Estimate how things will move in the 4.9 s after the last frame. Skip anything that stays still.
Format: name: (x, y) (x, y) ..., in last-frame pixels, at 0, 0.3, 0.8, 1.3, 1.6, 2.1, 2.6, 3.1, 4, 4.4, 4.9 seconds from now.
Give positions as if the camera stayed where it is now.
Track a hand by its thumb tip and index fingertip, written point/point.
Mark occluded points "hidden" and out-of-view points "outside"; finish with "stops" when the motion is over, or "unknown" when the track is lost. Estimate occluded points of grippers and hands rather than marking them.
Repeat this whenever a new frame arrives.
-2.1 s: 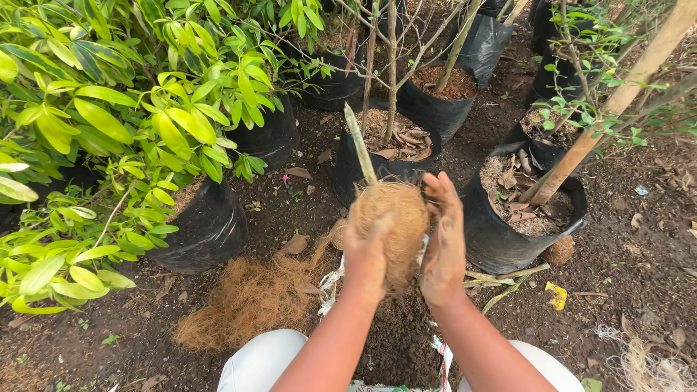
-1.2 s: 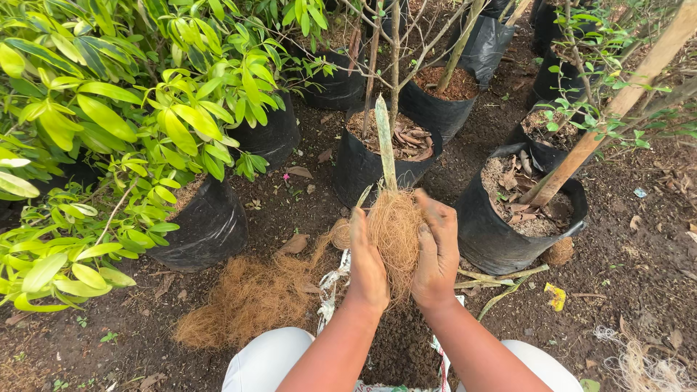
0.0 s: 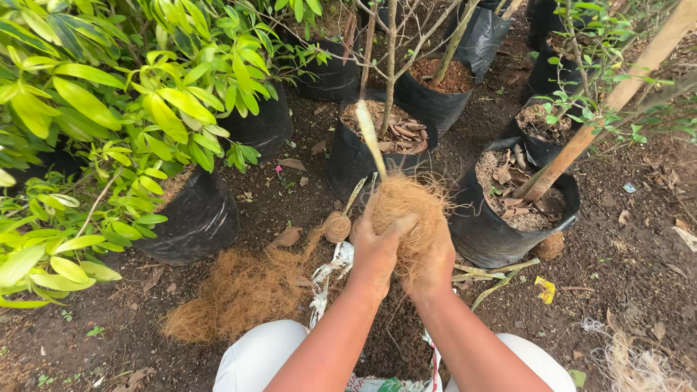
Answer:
coconut fiber ball with plant cutting: (406, 221) (394, 222) (396, 228) (397, 220) (400, 218) (403, 237) (397, 244) (416, 234) (403, 238) (435, 224) (418, 225)
left hand: (414, 216)/(396, 188) (403, 219)/(393, 193) (382, 206)/(393, 193) (391, 223)/(390, 199) (400, 223)/(390, 208) (377, 209)/(373, 194) (364, 207)/(359, 204) (267, 164)/(263, 169) (324, 172)/(328, 196) (223, 164)/(232, 188) (327, 221)/(271, 187)
right hand: (439, 211)/(419, 197) (421, 223)/(411, 195) (418, 228)/(407, 207) (423, 220)/(413, 204) (422, 218)/(415, 200) (417, 222)/(406, 203) (402, 235)/(393, 217) (425, 219)/(416, 205) (408, 225)/(397, 210) (450, 209)/(439, 196) (437, 209)/(420, 195)

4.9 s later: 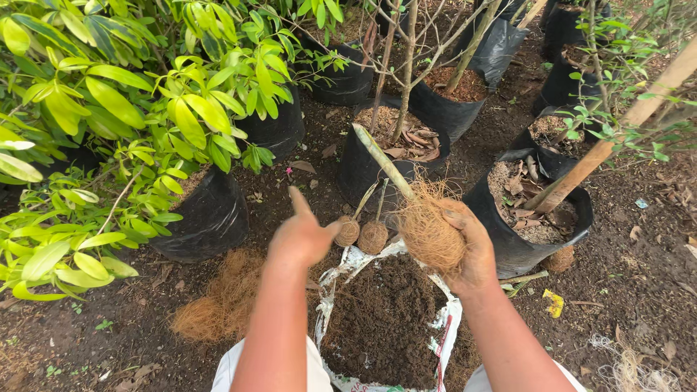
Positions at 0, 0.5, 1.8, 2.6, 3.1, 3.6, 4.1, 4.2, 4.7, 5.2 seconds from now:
coconut fiber ball with plant cutting: (432, 232) (423, 232) (377, 235) (396, 230) (387, 214) (397, 226) (412, 229) (412, 229) (427, 233) (441, 234)
left hand: (340, 224)/(286, 187) (420, 218)/(407, 195) (339, 192)/(365, 191) (379, 199)/(369, 187) (384, 208)/(391, 188) (407, 227)/(403, 198) (436, 250)/(411, 204) (438, 253)/(404, 203) (416, 252)/(404, 183) (432, 284)/(451, 226)
right hand: (452, 216)/(435, 202) (442, 223)/(435, 208) (385, 304)/(414, 216) (396, 264)/(416, 200) (424, 246)/(452, 176) (431, 236)/(423, 201) (438, 221)/(418, 205) (437, 224)/(417, 204) (455, 203)/(428, 199) (456, 211)/(435, 202)

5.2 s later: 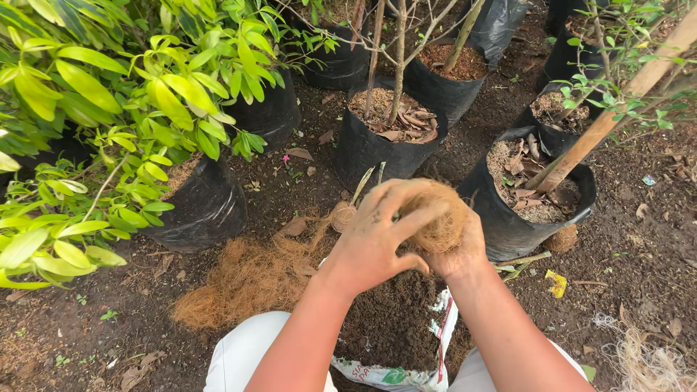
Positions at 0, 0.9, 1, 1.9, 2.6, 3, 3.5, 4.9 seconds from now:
coconut fiber ball with plant cutting: (432, 218) (430, 217) (431, 217) (422, 223) (419, 221) (413, 224) (407, 230) (448, 197)
left hand: (423, 268)/(440, 209) (434, 248)/(426, 234) (429, 242)/(423, 234) (412, 226)/(414, 217) (406, 253)/(401, 232) (391, 237)/(403, 224) (411, 259)/(400, 166) (431, 243)/(431, 205)
right hand: (448, 194)/(427, 186) (451, 202)/(431, 189) (449, 200)/(428, 188) (439, 204)/(417, 196) (431, 201)/(411, 194) (432, 203)/(411, 198) (414, 206)/(391, 202) (488, 190)/(468, 179)

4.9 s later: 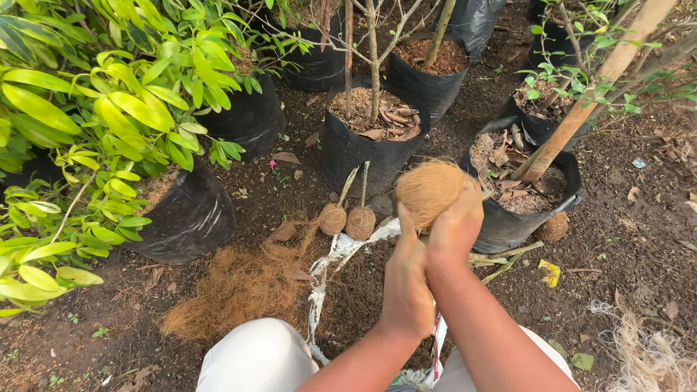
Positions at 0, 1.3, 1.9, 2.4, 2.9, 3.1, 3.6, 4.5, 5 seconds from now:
coconut fiber ball with plant cutting: (431, 194) (386, 224) (367, 225) (382, 217) (379, 223) (375, 221) (384, 230) (376, 225) (355, 215)
left hand: (410, 245)/(412, 205) (356, 212)/(358, 187) (351, 211)/(365, 198) (377, 214)/(352, 191) (377, 216)/(376, 185) (384, 214)/(377, 185) (385, 221)/(365, 182) (377, 216)/(350, 180) (370, 221)/(358, 183)
right hand: (470, 185)/(451, 175) (373, 224)/(378, 207) (387, 222)/(374, 196) (410, 202)/(395, 193) (407, 211)/(390, 200) (404, 221)/(386, 197) (414, 210)/(399, 201) (400, 206)/(386, 202) (378, 221)/(364, 199)

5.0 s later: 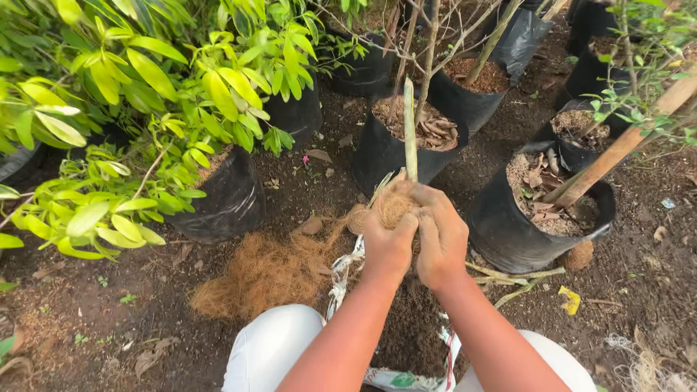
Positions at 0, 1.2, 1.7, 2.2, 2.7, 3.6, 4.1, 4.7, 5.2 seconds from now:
coconut fiber ball with plant cutting: (400, 212) (401, 247) (370, 268) (355, 273) (343, 280) (312, 293) (298, 312) (292, 330) (297, 318)
small red and white thread spool: hidden (298, 360) (298, 360) (298, 360) (298, 360) (298, 360) (312, 333) (321, 318) (324, 307)
left hand: (413, 220)/(404, 183) (389, 239)/(370, 209) (373, 262)/(354, 235) (335, 252)/(341, 234) (328, 265)/(315, 244) (291, 258)/(311, 256) (276, 294)/(288, 293) (269, 314)/(276, 315) (273, 305)/(285, 299)
right hand: (425, 219)/(413, 198) (426, 224)/(402, 216) (386, 251)/(366, 246) (377, 245)/(356, 243) (352, 258)/(338, 255) (325, 271)/(317, 265) (322, 278)/(320, 281) (319, 321)/(324, 313) (325, 312)/(323, 302)

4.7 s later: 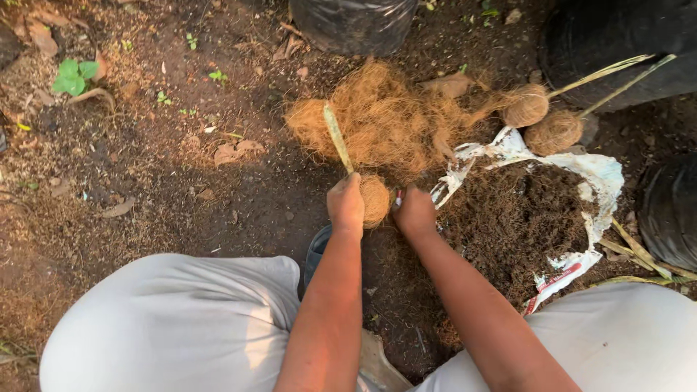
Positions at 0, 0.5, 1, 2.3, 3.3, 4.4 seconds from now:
coconut fiber ball with plant cutting: (370, 200) (385, 194) (492, 211) outside outside outside
small red and white thread spool: (397, 200) (417, 195) (537, 250) outside outside outside
left hand: (355, 174)/(357, 176) (367, 167)/(379, 166) (499, 171)/(507, 166) outside outside outside
right hand: (397, 204)/(406, 198) (419, 203)/(418, 190) (562, 272)/(548, 255) outside outside outside

